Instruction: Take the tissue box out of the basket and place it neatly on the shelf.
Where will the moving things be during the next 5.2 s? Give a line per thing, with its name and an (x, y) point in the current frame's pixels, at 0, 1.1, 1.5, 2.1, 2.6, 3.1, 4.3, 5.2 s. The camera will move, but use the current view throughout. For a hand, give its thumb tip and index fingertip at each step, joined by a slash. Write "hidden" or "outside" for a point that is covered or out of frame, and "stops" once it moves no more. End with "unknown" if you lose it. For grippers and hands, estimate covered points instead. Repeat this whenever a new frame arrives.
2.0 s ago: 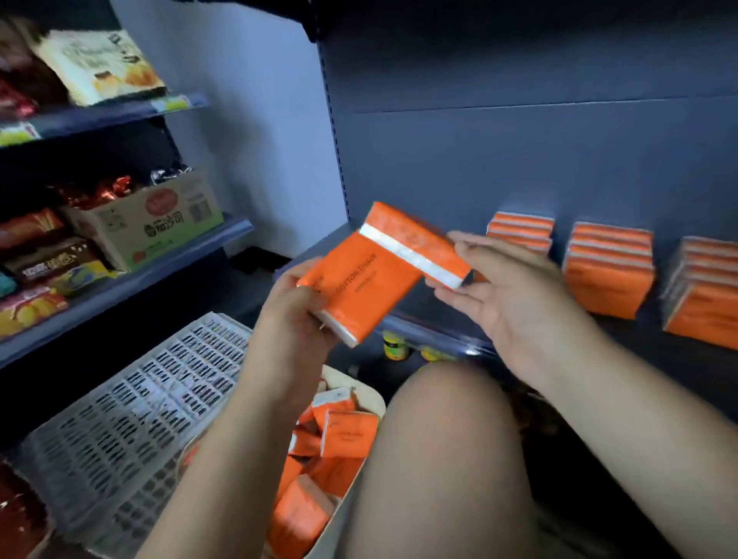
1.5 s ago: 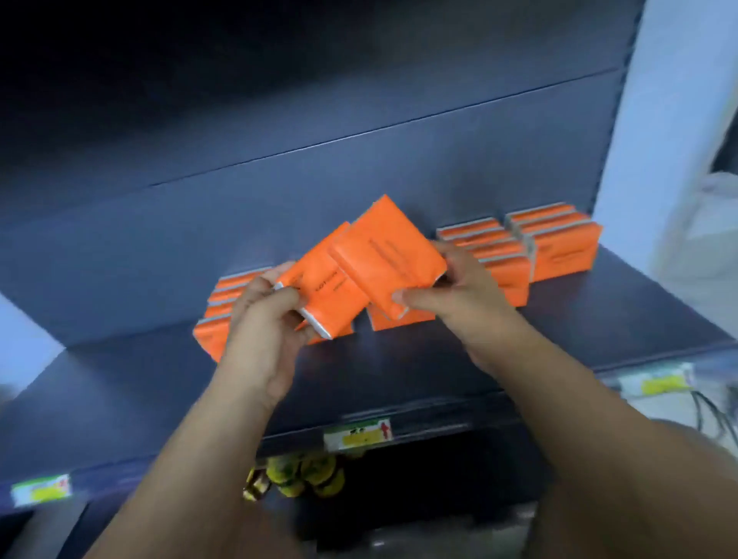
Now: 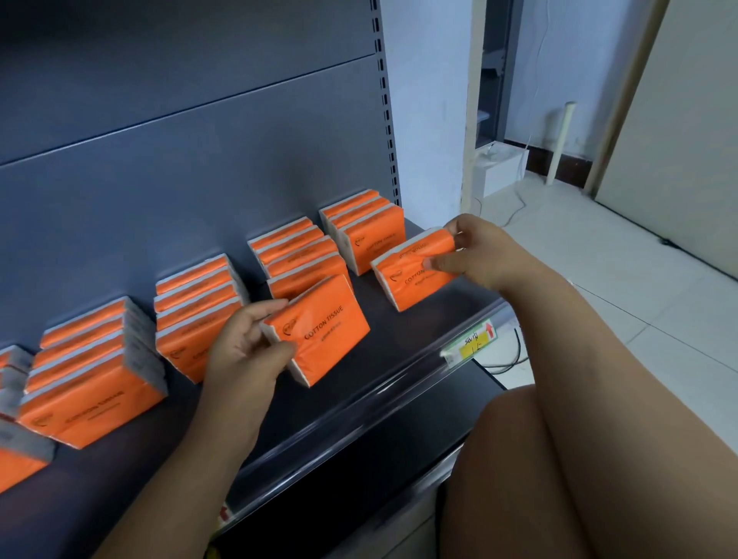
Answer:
orange tissue pack: (415, 269) (388, 248) (386, 236) stops
orange tissue pack: (319, 328) (347, 327) (353, 323) (403, 278) (407, 272) (405, 268) (371, 282) (371, 282)
left hand: (292, 344)/(291, 306) (330, 355)/(316, 305) (332, 351)/(317, 301) (373, 304)/(373, 276) (390, 308)/(383, 278) (393, 296)/(382, 277) (91, 371)/(78, 351) unknown
right hand: (429, 266)/(444, 247) (406, 243)/(412, 222) (428, 256)/(442, 233) (438, 227)/(442, 251) (435, 239)/(442, 245) (431, 235)/(439, 245) (115, 335)/(168, 270) unknown

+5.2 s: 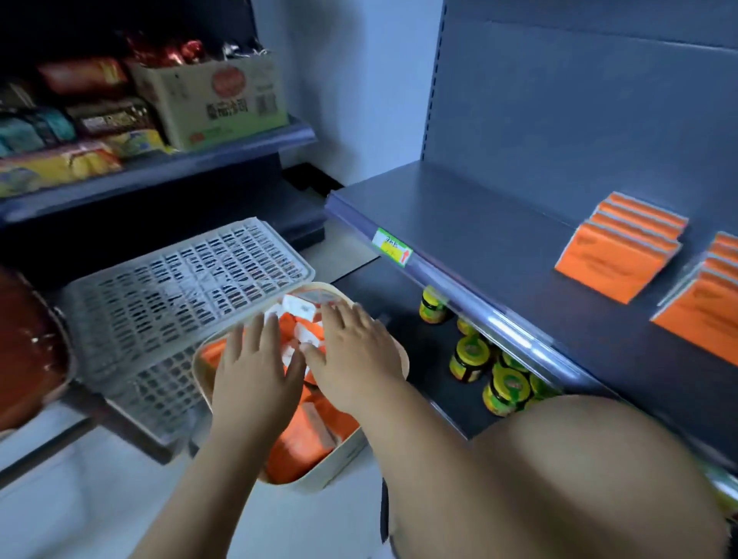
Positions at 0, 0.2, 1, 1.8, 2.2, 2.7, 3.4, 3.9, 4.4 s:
orange tissue pack: hidden hidden (249, 354) (307, 232) (665, 246) outside outside outside outside
orange tissue pack: hidden hidden (302, 306) (407, 208) outside outside outside outside outside
left hand: (300, 346)/(268, 323) (292, 357)/(264, 336) (226, 373)/(221, 353) (294, 249)/(290, 244) (565, 266)/(578, 216) outside outside outside outside
right hand: (305, 340)/(326, 305) (312, 345)/(330, 328) (313, 316)/(317, 298) (408, 217)/(408, 220) outside outside outside outside outside

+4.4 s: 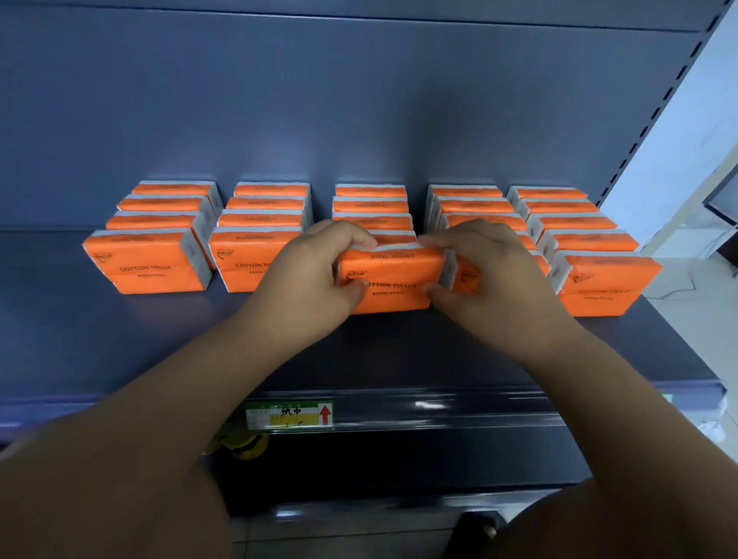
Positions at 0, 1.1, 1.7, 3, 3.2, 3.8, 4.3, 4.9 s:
orange tissue pack: hidden hidden hidden outside outside outside outside (192, 278)
left hand: (359, 283)/(373, 244) (352, 283)/(360, 245) (95, 288)/(28, 231) outside outside outside outside outside
right hand: (428, 291)/(424, 241) (420, 283)/(408, 246) (173, 274)/(204, 238) outside outside outside outside (199, 285)/(200, 240)

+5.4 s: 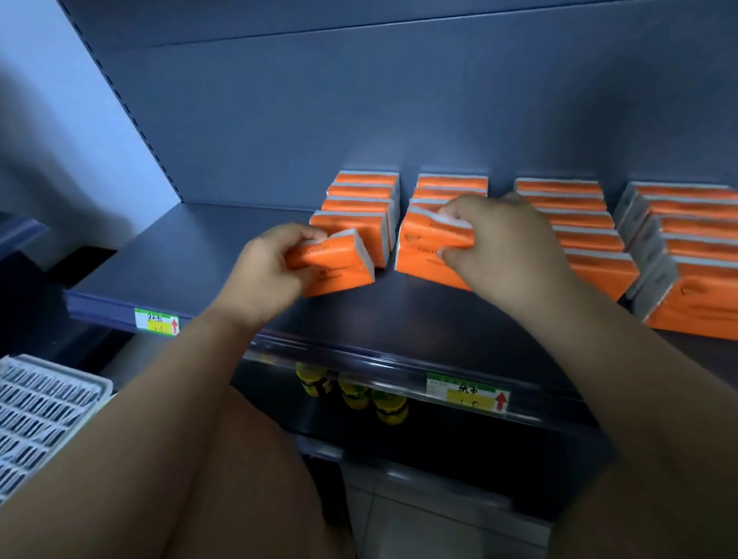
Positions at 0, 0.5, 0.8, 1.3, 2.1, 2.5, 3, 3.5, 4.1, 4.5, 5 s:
orange tissue pack: (334, 263) (353, 263) (351, 259) (345, 259) (324, 247) stops
orange tissue pack: (434, 248) (432, 271) (425, 265) (412, 264) hidden hidden hidden hidden (446, 269) stops
orange tissue pack: hidden hidden hidden hidden hidden outside (68, 536) outside (114, 324) (359, 257) (438, 210)
orange tissue pack: hidden hidden hidden hidden hidden (52, 542) (124, 501) (25, 452) (181, 283) (500, 250) (576, 212)
left hand: (310, 274)/(325, 241) (316, 266)/(340, 234) (314, 261)/(335, 230) (311, 264)/(326, 229) outside outside outside/(53, 553) outside (111, 330)/(103, 314) (338, 268)/(345, 234) (405, 229)/(424, 196)
right hand: (443, 248)/(445, 208) (452, 268)/(455, 240) (449, 268)/(439, 223) (414, 273)/(412, 220) outside (47, 536)/(63, 487) (118, 502)/(137, 492) (44, 430)/(53, 434) (207, 281)/(226, 246) (533, 227)/(532, 219) (622, 263)/(578, 237)

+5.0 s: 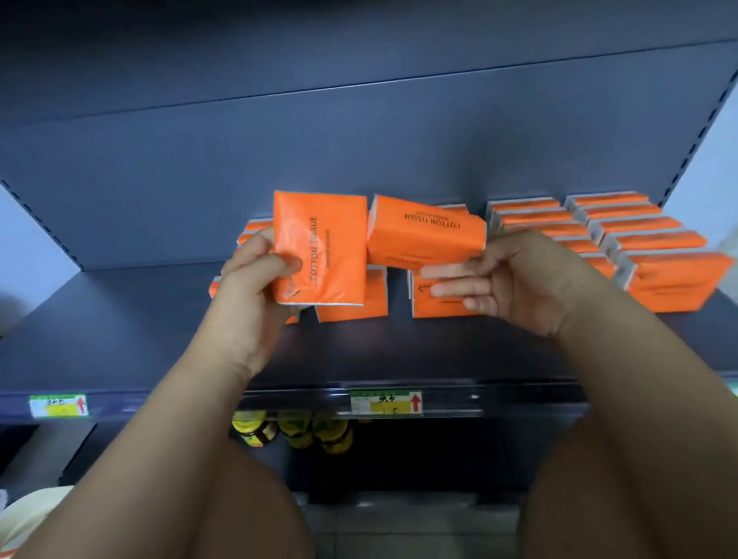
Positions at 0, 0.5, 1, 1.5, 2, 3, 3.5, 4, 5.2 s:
orange tissue pack: (321, 248) (460, 265) (604, 305) (602, 303) (593, 301) (598, 301) (572, 310) stops
orange tissue pack: (424, 235) (619, 241) outside outside (702, 296) (701, 296) (706, 317) stops
left hand: (295, 268)/(308, 238) (438, 276)/(444, 237) (578, 303)/(603, 264) (572, 306)/(593, 279) (568, 305)/(577, 275) (570, 305)/(579, 246) (567, 288)/(543, 236) (310, 272)/(259, 226) outside
right hand: (469, 268)/(437, 253) (631, 205)/(616, 221) outside/(732, 247) outside (672, 310)/(658, 266) (686, 306)/(671, 253) (594, 259)/(594, 226) (350, 259)/(363, 210) outside

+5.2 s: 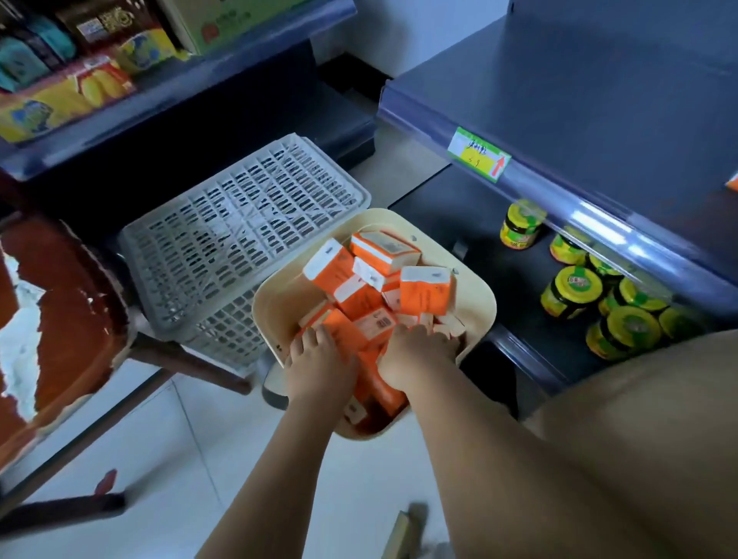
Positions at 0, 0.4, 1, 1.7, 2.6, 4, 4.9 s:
orange tissue pack: (338, 331) (340, 338) (341, 293) (568, 126) outside outside outside
orange tissue pack: hidden (402, 363) (408, 308) outside hidden outside hidden
left hand: (351, 347)/(320, 327) (338, 340)/(322, 332) (324, 296)/(321, 289) (527, 130)/(532, 114) outside outside outside
right hand: (384, 355)/(401, 340) (380, 327)/(391, 328) (401, 288)/(417, 279) outside unknown

